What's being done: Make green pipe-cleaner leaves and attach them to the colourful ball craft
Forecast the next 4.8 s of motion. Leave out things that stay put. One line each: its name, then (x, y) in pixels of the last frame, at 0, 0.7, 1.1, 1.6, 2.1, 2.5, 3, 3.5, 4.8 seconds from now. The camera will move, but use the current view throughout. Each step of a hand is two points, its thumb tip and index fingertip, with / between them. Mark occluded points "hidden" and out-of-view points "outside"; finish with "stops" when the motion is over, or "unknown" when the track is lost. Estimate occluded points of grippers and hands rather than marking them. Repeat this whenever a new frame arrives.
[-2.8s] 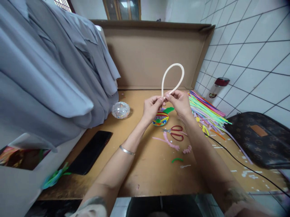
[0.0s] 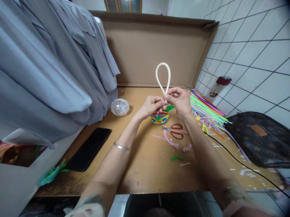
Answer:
white pipe-cleaner loop: (163, 77) (166, 75) (147, 71) (152, 75) (132, 97) (141, 87) (152, 76) (156, 69) (142, 96)
yellow hot glue gun: (203, 125) (203, 125) (203, 125) (203, 125) (203, 125) (203, 125) (203, 125) (203, 125) (193, 121)
left hand: (170, 102)/(165, 109) (169, 100)/(162, 102) (165, 91)/(157, 95) (164, 87)/(157, 94) (164, 92)/(161, 96) (165, 94)/(159, 99) (173, 93)/(169, 99) (166, 89)/(160, 94) (158, 105)/(156, 108)
right hand: (161, 95)/(168, 95) (162, 92)/(164, 93) (160, 92)/(161, 94) (164, 90)/(165, 95) (162, 98)/(165, 103) (159, 94)/(164, 99) (171, 85)/(170, 92) (156, 99)/(160, 104) (189, 122)/(198, 122)

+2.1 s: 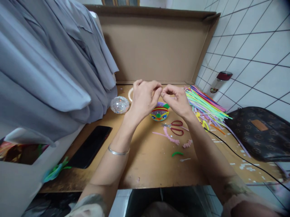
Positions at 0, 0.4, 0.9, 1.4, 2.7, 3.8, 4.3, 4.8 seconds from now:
white pipe-cleaner loop: (131, 94) (140, 84) (151, 71) (155, 64) (141, 92) (138, 104) (140, 104) (142, 106)
yellow hot glue gun: (203, 122) (203, 122) (203, 122) (203, 122) (192, 117) (181, 114) stops
left hand: (164, 88)/(160, 92) (165, 90)/(159, 95) (173, 89)/(169, 95) (166, 85)/(160, 90) (158, 102)/(155, 105) (153, 110)/(151, 112) (156, 111)/(154, 112) (157, 112)/(156, 114)
right hand: (161, 95)/(164, 99) (159, 90)/(163, 95) (170, 81)/(170, 88) (156, 95)/(159, 100) (189, 118)/(199, 118) (176, 119)/(183, 121) stops

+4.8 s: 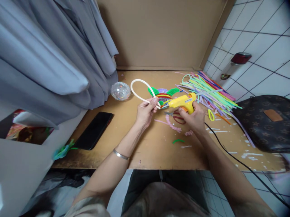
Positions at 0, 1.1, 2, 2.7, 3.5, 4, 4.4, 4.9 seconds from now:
white pipe-cleaner loop: (144, 91) (145, 91) (145, 91) (145, 91) (147, 91) (151, 92) (158, 96) (159, 94)
yellow hot glue gun: (184, 102) (182, 102) (183, 102) (184, 102) (182, 103) (200, 104) (203, 110) (203, 110)
left hand: (160, 98)/(158, 100) (161, 99)/(159, 100) (161, 100)/(159, 101) (161, 99)/(159, 101) (163, 100)/(161, 102) (166, 103)/(163, 104) (170, 108)/(167, 110) (164, 106)/(165, 106)
right hand: (180, 109)/(188, 111) (180, 109)/(187, 111) (181, 109)/(189, 111) (182, 109)/(190, 112) (181, 110)/(189, 112) (196, 108)/(202, 108) (186, 104)/(188, 104) (165, 101)/(167, 102)

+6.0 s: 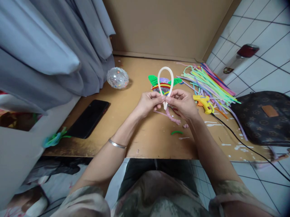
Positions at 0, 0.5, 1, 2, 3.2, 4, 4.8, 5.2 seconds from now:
white pipe-cleaner loop: (165, 83) (166, 83) (166, 83) (164, 84) (155, 78) (156, 80) (154, 78) (154, 78)
left hand: (172, 97)/(164, 101) (171, 97)/(163, 102) (170, 96)/(165, 102) (172, 105)/(167, 103) (168, 98)/(163, 96) (165, 91)/(161, 96) (168, 95)/(161, 100) (168, 95)/(161, 101)
right hand: (164, 100)/(169, 98) (163, 98)/(169, 98) (163, 98)/(169, 98) (163, 98)/(169, 99) (163, 101)/(164, 104) stops

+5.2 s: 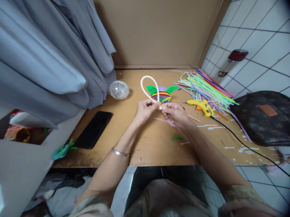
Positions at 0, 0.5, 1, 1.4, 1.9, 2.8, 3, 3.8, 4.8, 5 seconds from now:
white pipe-cleaner loop: (150, 89) (149, 88) (148, 87) (141, 85) (146, 87) (148, 89) (146, 88) (145, 88) (153, 87) (155, 88)
left hand: (165, 103)/(159, 108) (163, 102)/(159, 107) (163, 101)/(158, 107) (158, 97)/(151, 105) (161, 99)/(155, 106) (162, 101)/(157, 106) (161, 99)/(155, 105) (161, 99)/(155, 105) (159, 101)/(161, 110) (164, 106)/(164, 113)
right hand: (159, 107)/(162, 111) (160, 106)/(161, 108) (160, 106)/(161, 109) (163, 102)/(164, 107) (161, 105)/(161, 108) (158, 108)/(156, 112) (157, 109)/(156, 112) (163, 101)/(166, 111) (163, 105)/(163, 110) (165, 107)/(164, 110)

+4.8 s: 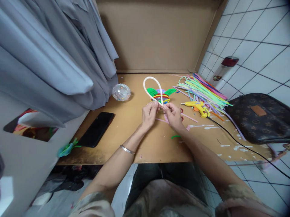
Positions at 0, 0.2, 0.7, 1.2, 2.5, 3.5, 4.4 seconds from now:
white pipe-cleaner loop: (153, 89) (155, 90) (156, 93) (154, 93) (154, 93) (158, 93) (156, 91)
left hand: (159, 102)/(161, 110) (164, 106)/(163, 113) (165, 108)/(164, 110) (165, 107)/(162, 111) (165, 107)/(163, 111) (165, 110)/(162, 111) (165, 105)/(162, 110)
right hand: (163, 106)/(163, 111) (164, 107)/(164, 111) (164, 110)/(164, 113) (164, 110)/(163, 113) (163, 110)/(164, 112) (164, 112)/(165, 115) (168, 107)/(168, 113)

